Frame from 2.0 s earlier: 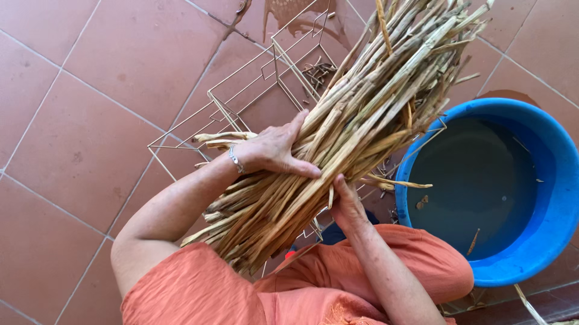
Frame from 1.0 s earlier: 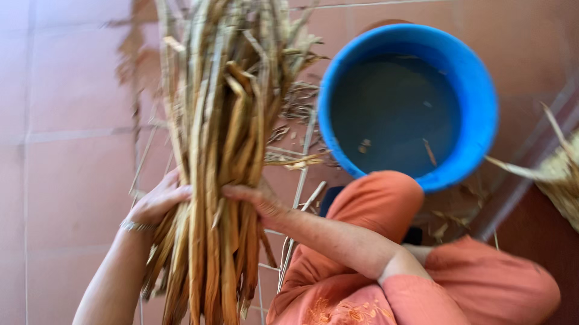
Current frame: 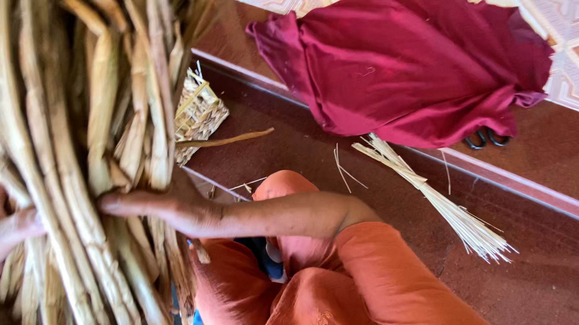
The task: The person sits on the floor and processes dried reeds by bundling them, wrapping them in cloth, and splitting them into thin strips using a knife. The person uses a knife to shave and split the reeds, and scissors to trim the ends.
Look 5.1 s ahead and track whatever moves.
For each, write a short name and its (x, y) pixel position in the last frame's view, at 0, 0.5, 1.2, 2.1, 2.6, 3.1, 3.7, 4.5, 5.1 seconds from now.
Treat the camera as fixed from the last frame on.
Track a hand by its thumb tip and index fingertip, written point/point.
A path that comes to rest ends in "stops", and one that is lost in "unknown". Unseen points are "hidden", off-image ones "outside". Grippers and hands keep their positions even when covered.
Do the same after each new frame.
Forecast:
bundle of thick dried reeds: (95, 153) outside outside outside outside outside outside stops
maroon cloth: (407, 72) (407, 72) (407, 72) (407, 72) (407, 72) (407, 72) outside outside outside
left hand: (56, 220)/(58, 186) outside outside (351, 25)/(346, 36) outside/(395, 10) (413, 28)/(403, 10) (445, 46)/outside (439, 29)/(451, 13) (432, 17)/(434, 3)
right hand: (110, 204)/(110, 161) outside outside outside outside outside (484, 3)/outside (509, 29)/(521, 13) (528, 12)/outside

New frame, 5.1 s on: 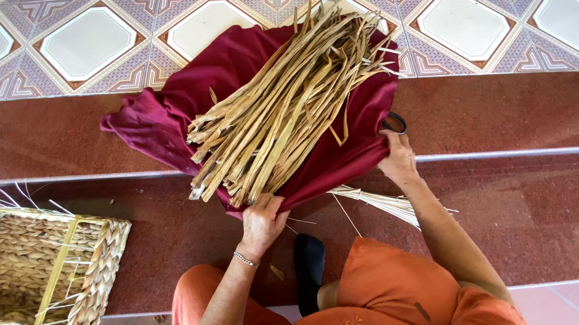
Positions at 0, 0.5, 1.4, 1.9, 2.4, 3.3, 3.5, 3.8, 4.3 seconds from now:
bundle of thick dried reeds: (285, 108) (285, 108) (285, 108) (208, 158) (212, 146) hidden hidden hidden hidden
maroon cloth: (253, 122) (255, 117) (245, 118) (239, 151) (246, 150) (255, 144) (255, 152) (240, 167) (215, 216)
left hand: (289, 206)/(282, 199) (286, 195)/(286, 181) (192, 150)/(176, 144) (199, 230)/(189, 218) (261, 234)/(247, 189) (187, 185)/(160, 134) (185, 176)/(154, 146) (188, 213)/(128, 195) (196, 187)/(160, 178)
right hand: (377, 148)/(378, 136) (410, 83)/(430, 73) (287, 156)/(246, 119) (295, 173)/(264, 137) (297, 168)/(267, 138) (278, 180)/(253, 133) (286, 182)/(261, 135) (284, 185)/(264, 133) (309, 193)/(311, 177)

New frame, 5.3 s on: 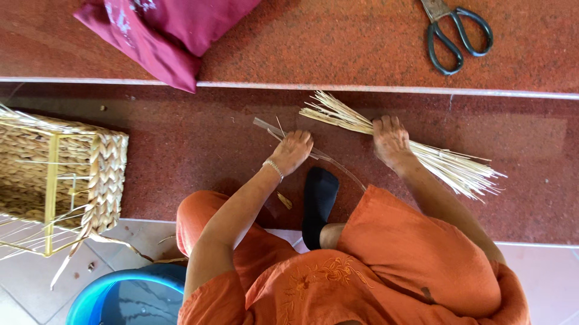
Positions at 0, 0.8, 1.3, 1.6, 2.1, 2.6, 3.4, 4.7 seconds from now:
bundle of thin pale strips: (407, 147) (355, 112) (291, 55) (166, 135) (128, 184) (70, 228) (109, 197) (179, 217)
short flat reed piece: (335, 120) (424, 87) (366, 185) (367, 32) (312, 130) (343, 110) (200, 179) (255, 186)
left hand: (301, 149)/(308, 140) (325, 160)/(301, 115) (284, 133)/(278, 121) (212, 142)/(214, 137) (177, 164)/(189, 164) (128, 186)/(144, 184) (167, 181)/(175, 177) (200, 196)/(206, 189)
right hand: (382, 136)/(377, 124) (351, 117)/(335, 95) (313, 149)/(304, 108) (334, 102)/(332, 87) (341, 153)/(339, 133) (365, 145)/(360, 130) (255, 156)/(247, 152) (280, 169)/(279, 163)

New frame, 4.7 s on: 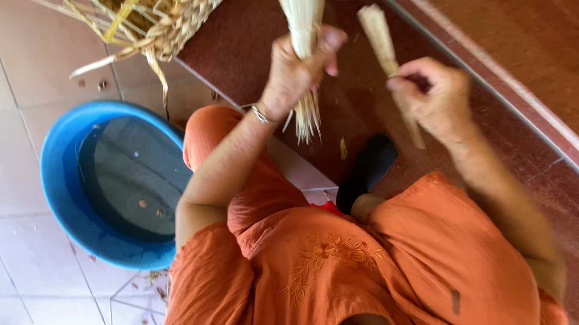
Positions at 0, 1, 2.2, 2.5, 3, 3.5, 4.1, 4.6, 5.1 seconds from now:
bundle of thin pale strips: (305, 41) (254, 96) (357, 54) (304, 3) outside outside outside outside outside
short flat reed piece: (391, 70) (452, 38) stops
thin brown reed strand: hidden hidden (280, 124) (282, 48) outside (365, 9) (289, 17) (322, 19) (318, 25)
left hand: (331, 41)/(337, 40) (278, 85)/(296, 94) (239, 129)/(236, 128) (261, 55)/(258, 53) (325, 29)/(286, 17) (328, 35)/(322, 34) (325, 24)/(323, 20) (348, 48)/(347, 37) (305, 13)/(305, 10)
right hand: (394, 83)/(398, 77) (286, 154)/(284, 91) (358, 90)/(352, 96) (333, 75)/(328, 71) (307, 63)/(304, 19) (342, 29)/(338, 12) (341, 46)/(359, 18) (352, 31)/(338, 2) (347, 35)/(343, 29)

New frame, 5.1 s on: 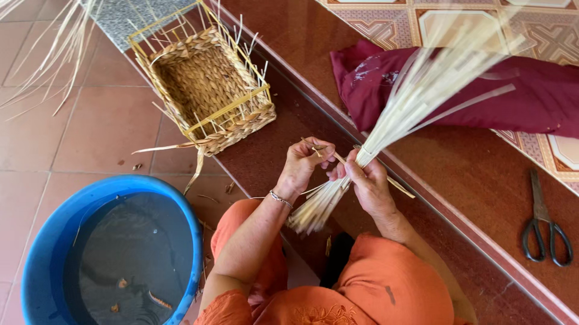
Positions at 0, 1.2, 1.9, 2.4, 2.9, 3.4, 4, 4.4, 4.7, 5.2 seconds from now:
bundle of thin pale strips: (385, 131) (424, 126) (441, 129) (413, 138) (411, 142) (417, 141) (418, 144) (491, 125) (554, 135) (538, 144)
thin brown reed strand: (335, 155) (357, 182) (356, 179) (354, 174) (354, 178) (359, 189) (362, 180) hidden hidden hidden
left hand: (329, 148)/(329, 147) (349, 182)/(350, 179) (351, 180)/(352, 179) (346, 170)/(346, 166) (346, 177)/(348, 180) (350, 190)/(352, 188) (353, 182)/(349, 184) (367, 215)/(359, 181) (382, 194)/(371, 187) (415, 182)/(428, 147)
right hand: (350, 162)/(348, 159) (359, 166)/(360, 158) (365, 161)/(365, 152) (366, 170)/(359, 156) (365, 172)/(356, 158) (371, 174)/(366, 158) (379, 170)/(360, 159) (422, 153)/(409, 145) (471, 161)/(455, 145) (490, 173)/(499, 178)

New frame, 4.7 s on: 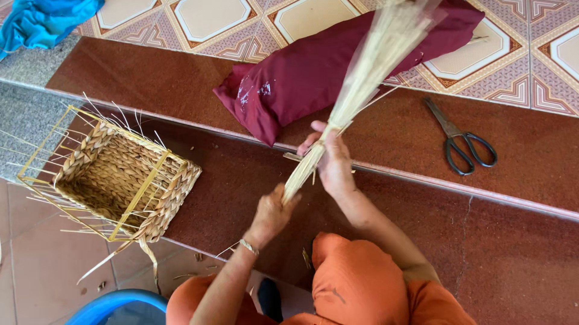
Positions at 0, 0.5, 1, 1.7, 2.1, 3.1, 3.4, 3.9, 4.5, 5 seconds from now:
maroon cloth: (335, 68) (335, 68) (316, 48) (298, 56) (297, 79) (293, 116) stops
bundle of thin pale strips: (348, 107) (372, 90) (309, 69) (328, 62) stops
wire tool holder: hidden hidden hidden hidden (456, 65) (377, 111) (372, 115) stops
wooden-handled knife: hidden hidden hidden hidden hidden (401, 80) (381, 71) (398, 32) (258, 119) (239, 107)
left hand: (300, 196)/(289, 195) (326, 160)/(317, 124) (281, 87)/(254, 61) (291, 94)/(268, 67) (304, 120)/(302, 89) (305, 135)/(299, 110) (304, 137)/(297, 111) (308, 135)/(301, 107) (227, 225)/(235, 228) (190, 225)/(209, 228)
right hand: (335, 135)/(319, 127) (370, 119)/(382, 115) (322, 90)/(342, 81) (321, 93)/(322, 96) (429, 71)/(441, 57) (377, 97)/(377, 102) (384, 82)/(397, 80) (408, 37)/(415, 30) (275, 145)/(275, 135) (250, 134)/(250, 114)

